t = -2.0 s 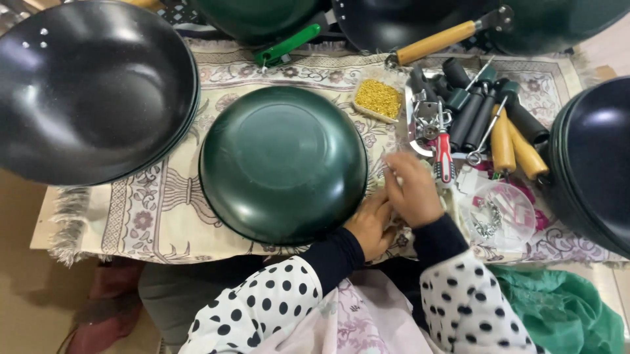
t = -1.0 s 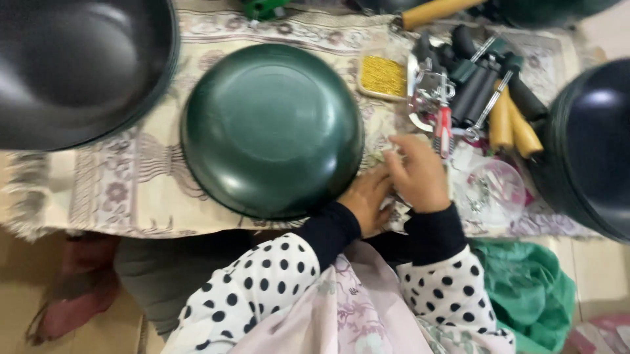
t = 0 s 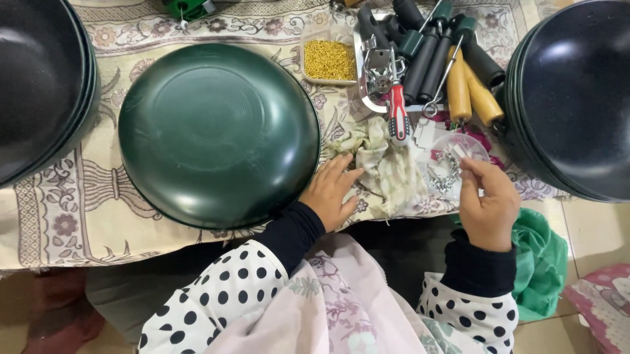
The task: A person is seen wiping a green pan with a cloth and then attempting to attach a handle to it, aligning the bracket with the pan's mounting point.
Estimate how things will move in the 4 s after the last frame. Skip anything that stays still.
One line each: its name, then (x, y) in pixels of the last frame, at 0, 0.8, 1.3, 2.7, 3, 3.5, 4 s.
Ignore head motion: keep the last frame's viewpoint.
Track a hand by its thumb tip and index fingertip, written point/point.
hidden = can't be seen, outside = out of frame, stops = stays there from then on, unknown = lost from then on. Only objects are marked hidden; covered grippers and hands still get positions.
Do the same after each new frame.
metal handle bracket: (379, 69) (379, 69) hidden (326, 222) (316, 237) (312, 249) (334, 216)
left hand: (355, 198)/(361, 171) (358, 196)/(361, 173) (358, 198)/(362, 170) (312, 226)/(315, 209) (300, 227)/(305, 221) (298, 249)/(300, 235) (273, 244)/(275, 236)
right hand: (470, 172)/(465, 161) (393, 85)/(389, 74) (374, 48)/(362, 40) (343, 217)/(346, 212) (316, 255)/(320, 223) (319, 262)/(325, 232) (334, 218)/(346, 205)

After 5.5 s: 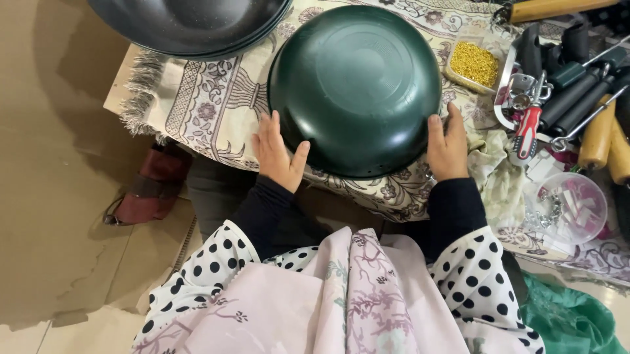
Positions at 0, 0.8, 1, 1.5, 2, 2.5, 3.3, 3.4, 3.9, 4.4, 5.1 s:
green pan: (354, 91) (355, 84) (359, 84) (372, 100) (378, 105) (386, 115) (379, 114) (379, 116) (366, 117) (367, 125) (360, 120)
metal handle bracket: hidden (430, 173) (430, 173) (430, 173) (430, 173) (433, 180) (445, 170) (444, 170) (480, 183) (407, 193) (387, 207)
left hand: (308, 142)/(276, 112) (298, 136)/(276, 102) (306, 142)/(284, 105) (330, 167)/(349, 148) (357, 175)/(379, 168) (366, 189)/(385, 179) (361, 181)/(370, 178) (362, 182)/(371, 179) (357, 186)/(364, 184) (376, 195)/(395, 196) (370, 195)/(380, 191)
right hand: (432, 117)/(449, 104) (446, 108)/(456, 95) (464, 115)/(467, 104) (445, 165)/(460, 144) (465, 185)/(467, 172) (424, 186)/(441, 171) (441, 186)/(447, 173) (442, 186)/(445, 175) (477, 195)/(482, 194) (407, 212)/(413, 209) (396, 218)/(392, 210)

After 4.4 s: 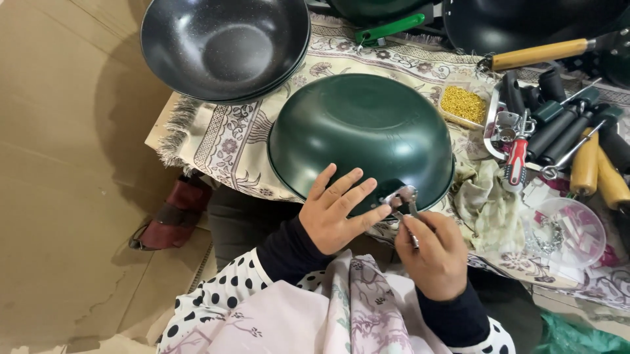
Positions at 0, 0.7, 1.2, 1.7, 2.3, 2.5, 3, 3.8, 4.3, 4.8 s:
green pan: (361, 145) (356, 141) (355, 141) (356, 140) (358, 139) (358, 139) (375, 140) (382, 141) (376, 140) (375, 139)
metal handle bracket: (404, 208) (385, 220) (396, 217) (385, 215) (378, 213) (382, 212) (386, 219) (387, 216) (381, 215) (379, 216)
left hand: (372, 204)/(388, 205) (367, 206)/(376, 202) (364, 206)/(376, 197) (366, 201)/(376, 196) (366, 201)/(373, 199) (366, 201)/(374, 199) (375, 213)/(385, 207) (379, 203)/(387, 203) (374, 200)/(380, 201) (371, 200)/(378, 201)
right hand: (403, 224)/(408, 220) (393, 229)/(388, 222) (395, 228)/(394, 218) (386, 229)/(382, 216) (381, 228)/(375, 215) (384, 227)/(378, 213) (388, 230)/(383, 218) (551, 228)/(551, 218) (543, 226)/(547, 225) (546, 223)/(538, 214)

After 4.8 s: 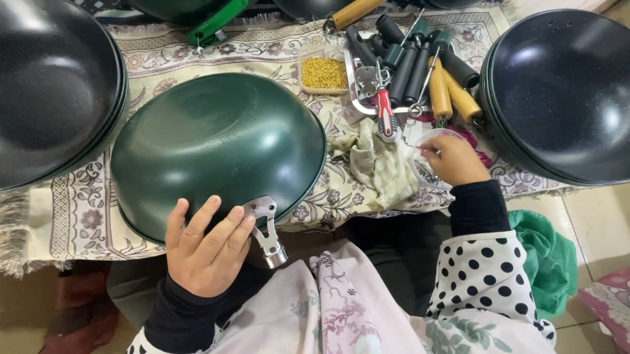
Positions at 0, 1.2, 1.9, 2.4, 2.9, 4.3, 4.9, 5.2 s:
green pan: (219, 157) (199, 166) (175, 166) (148, 164) (146, 165) (173, 157) (202, 157) (216, 155)
metal handle bracket: (266, 229) (256, 232) (242, 218) (217, 219) (215, 219) (232, 217) (240, 230) (264, 214)
left hand: (245, 221)/(252, 219) (236, 223)/(242, 221) (229, 215)/(227, 207) (201, 215)/(204, 202) (203, 218)/(201, 203) (217, 217)/(219, 201) (223, 228)/(227, 213) (226, 232)/(236, 219)
right hand: (429, 153)/(421, 148) (430, 158)/(437, 157) (302, 202)/(303, 200) (283, 194)/(281, 189) (309, 230)/(306, 223) (287, 188)/(278, 177) (270, 188)/(262, 187) (280, 221)/(275, 184)

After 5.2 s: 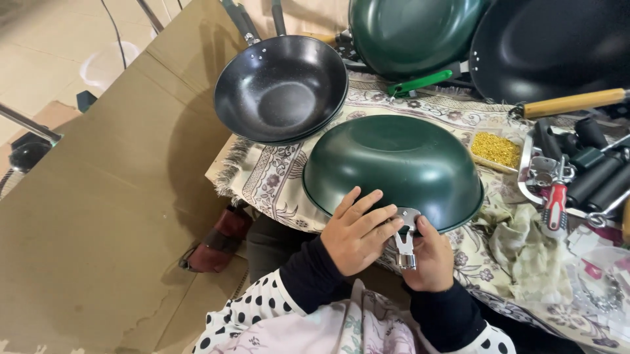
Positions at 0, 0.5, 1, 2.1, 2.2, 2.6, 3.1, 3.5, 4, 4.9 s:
green pan: (393, 174) (401, 180) (398, 183) (379, 185) (380, 185) (384, 184) (381, 183) (378, 185) (381, 182) (362, 185)
metal handle bracket: (407, 235) (413, 240) (408, 249) (373, 253) (375, 253) (378, 252) (377, 251) (377, 254) (386, 253) (388, 264)
left hand: (385, 229)/(400, 223) (397, 263)/(395, 249) (405, 233)/(397, 213) (372, 235)/(358, 213) (373, 236)/(357, 210) (377, 233)/(360, 202) (375, 233)/(362, 205) (374, 236)/(359, 205) (383, 234)/(379, 223) (389, 242)/(388, 225)
right hand: (404, 253)/(421, 218) (431, 225)/(414, 224) (410, 249)/(423, 241) (594, 275)/(577, 267) (594, 277)/(574, 270) outside/(608, 273) (600, 279)/(583, 271) (618, 282)/(599, 269) (582, 274)/(586, 278) (399, 245)/(399, 238)

